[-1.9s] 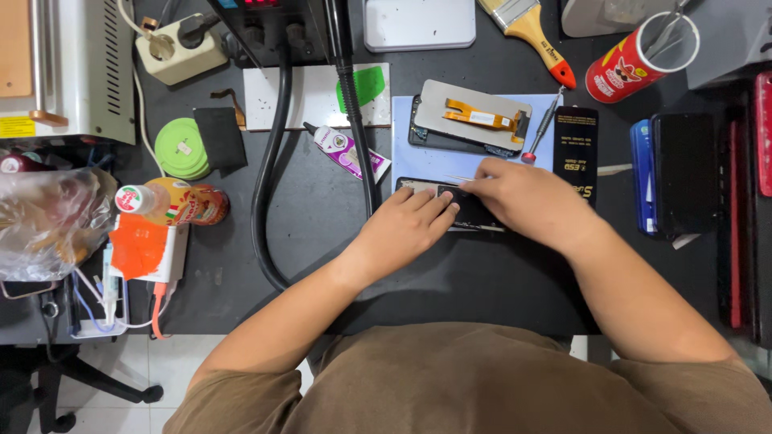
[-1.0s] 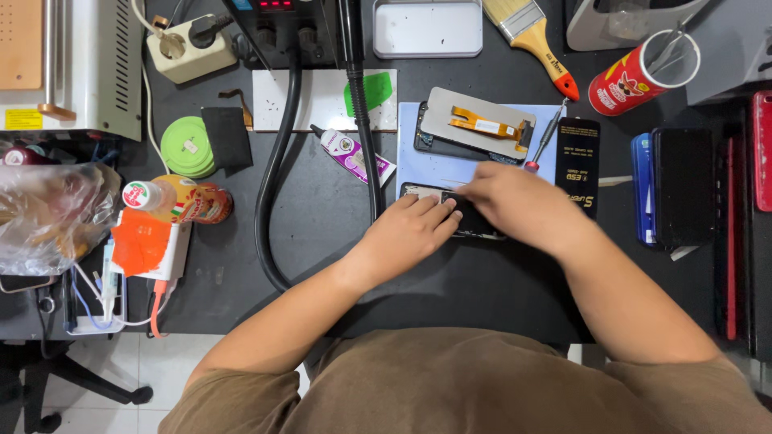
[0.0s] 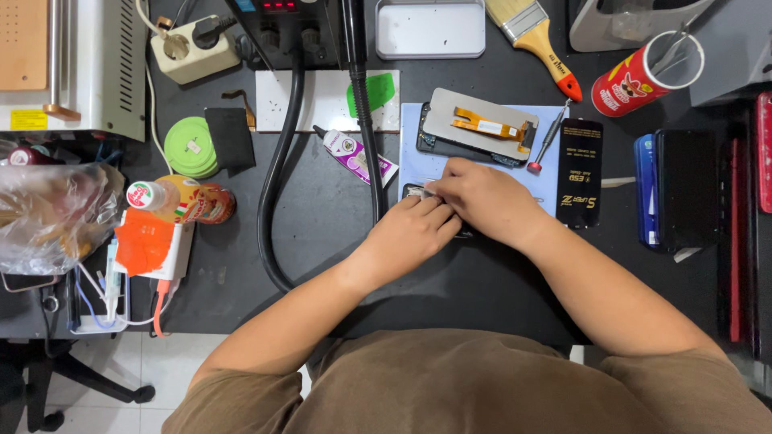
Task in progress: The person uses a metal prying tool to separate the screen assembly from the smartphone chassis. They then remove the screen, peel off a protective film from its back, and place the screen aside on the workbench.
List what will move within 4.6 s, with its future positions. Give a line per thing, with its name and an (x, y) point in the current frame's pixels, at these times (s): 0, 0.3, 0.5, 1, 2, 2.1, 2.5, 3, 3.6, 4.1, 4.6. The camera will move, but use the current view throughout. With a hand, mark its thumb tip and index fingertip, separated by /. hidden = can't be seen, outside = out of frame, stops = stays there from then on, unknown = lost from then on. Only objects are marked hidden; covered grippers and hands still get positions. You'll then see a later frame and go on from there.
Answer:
black smartphone chassis: (461, 215) (463, 213) (462, 213) (465, 213) (473, 208) (473, 202) (473, 188) (443, 175) (418, 181) (399, 174) (401, 178)
thin metal prying tool: (456, 190) (453, 189) (476, 194) (458, 191) (511, 174) (521, 170) (545, 150) (497, 151) (500, 169) (498, 170) (483, 184)
left hand: (438, 231)/(449, 218) (439, 231)/(457, 213) (439, 232)/(457, 212) (441, 229)/(455, 212) (445, 219)/(466, 200) (448, 214)/(462, 198) (448, 200)/(450, 187) (444, 203)/(445, 157) (391, 155)/(452, 163) (355, 145)/(433, 137) (357, 145)/(434, 143)
right hand: (446, 199)/(428, 188) (458, 197)/(448, 188) (484, 199)/(477, 193) (464, 198)/(457, 189) (499, 180)/(488, 166) (513, 170)/(498, 158) (534, 153)/(519, 141) (499, 161)/(494, 131) (495, 172)/(492, 155) (484, 171)/(487, 155) (470, 187)/(465, 172)

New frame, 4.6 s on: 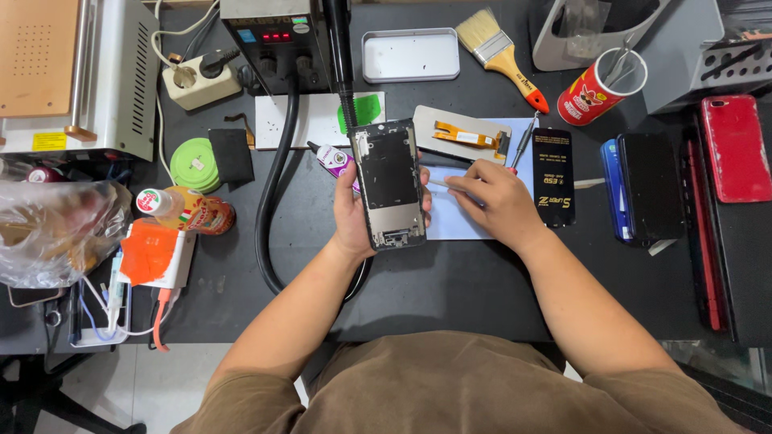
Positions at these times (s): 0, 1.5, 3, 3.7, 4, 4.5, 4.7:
black smartphone chassis: (390, 186) (386, 179) (388, 176) (399, 161) (406, 166) (400, 164) (392, 160)
thin metal prying tool: (464, 192) (451, 198) (443, 198) (485, 200) (491, 183) (525, 144) (487, 149)
left hand: (349, 157)/(418, 154) (346, 155)/(413, 150) (348, 151)/(415, 144) (359, 134)/(427, 127) (367, 139)/(432, 140) (360, 136)/(427, 134) (350, 134)/(420, 129)
right hand: (453, 196)/(448, 182) (448, 206)/(441, 195) (444, 205)/(439, 196) (487, 171)/(474, 161) (481, 175)/(483, 145) (502, 158)/(489, 153) (490, 167)/(478, 153)

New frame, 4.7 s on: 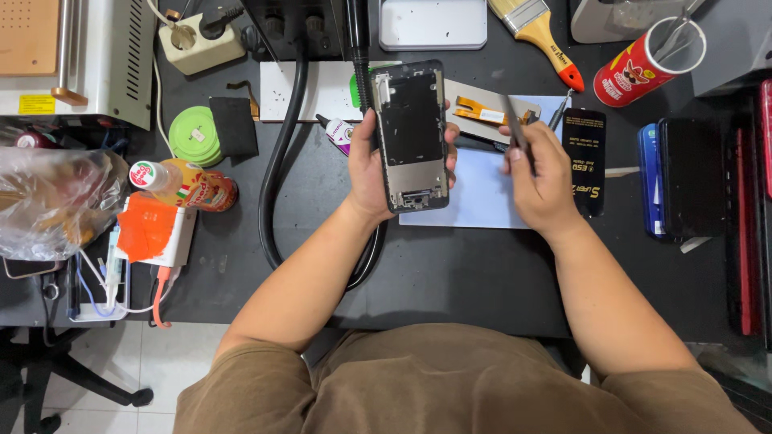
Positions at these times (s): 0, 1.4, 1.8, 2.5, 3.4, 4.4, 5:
black smartphone chassis: (411, 137) (459, 216) (455, 208) (450, 210) (453, 218) stops
thin metal prying tool: (516, 130) (454, 170) stops
left hand: (368, 107)/(445, 104) (467, 249)/(477, 190) (471, 244)/(474, 184) (465, 244)/(472, 184) (459, 144)/(467, 131) (445, 133)/(452, 140) (445, 135)/(452, 141)
right hand: (516, 150)/(504, 134) (510, 155)/(525, 108) (493, 151)/(499, 84) (496, 142)/(503, 72) (479, 152)/(516, 89) (466, 153)/(505, 92) (468, 154)/(508, 91)

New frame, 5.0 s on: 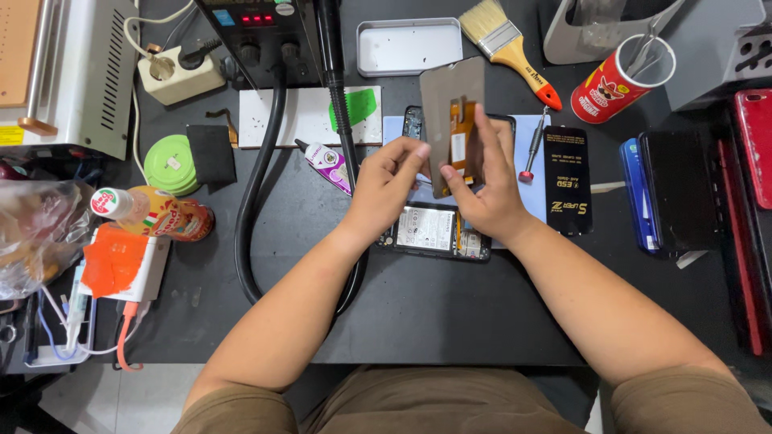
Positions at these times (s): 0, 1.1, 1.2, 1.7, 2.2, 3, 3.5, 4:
right hand: (446, 169)/(479, 106) (446, 170)/(477, 105) (443, 176)/(470, 112) (444, 175)/(471, 115) (441, 173)/(471, 112) (443, 171)/(475, 111) (440, 175)/(465, 117) (441, 176)/(465, 119)

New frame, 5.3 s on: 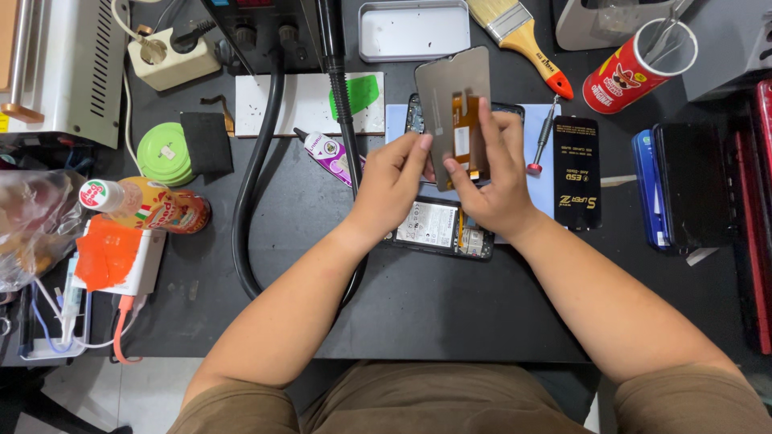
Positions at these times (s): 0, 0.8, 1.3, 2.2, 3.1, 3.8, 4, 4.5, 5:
silver-backed phone screen with orange flex cable: (456, 118) (448, 120) (436, 132) (450, 127) (486, 105) stops
left hand: (426, 139)/(430, 163) (418, 130)/(434, 152) (394, 121)/(411, 138) (417, 134)/(424, 135) (453, 177)/(457, 120) (456, 184)/(464, 133) (460, 187)/(465, 136) (454, 177)/(463, 140) (453, 176)/(463, 142)
right hand: (449, 161)/(482, 98) (448, 164)/(474, 105) (441, 174)/(462, 112) (453, 168)/(475, 106) (474, 146)/(507, 90) stops

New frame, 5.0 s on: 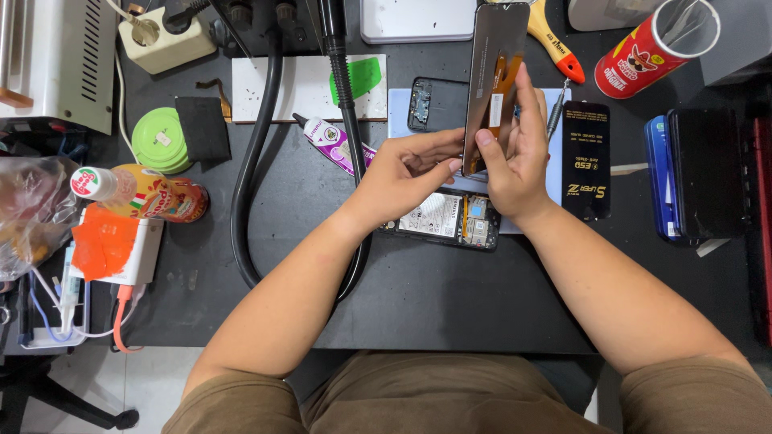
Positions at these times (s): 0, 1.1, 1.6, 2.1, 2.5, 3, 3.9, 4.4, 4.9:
silver-backed phone screen with orange flex cable: (495, 90) (509, 87) (509, 89) (509, 88) (469, 94) (464, 109) (470, 125) (461, 133) (463, 142)
left hand: (456, 165)/(466, 129) (452, 163)/(464, 132) (451, 161)/(464, 130) (451, 158)/(465, 126) (445, 139)/(454, 122) (446, 143)/(454, 121) (445, 140)/(452, 130) (444, 135)/(447, 134) (451, 143)/(451, 141)
right hand: (483, 133)/(520, 73) (482, 137)/(538, 79) (478, 137)/(538, 81) (477, 136)/(540, 80) (489, 151)/(520, 78) (494, 122)/(489, 141) (514, 114)/(482, 129) (511, 108)/(482, 111) (523, 100)/(484, 121)

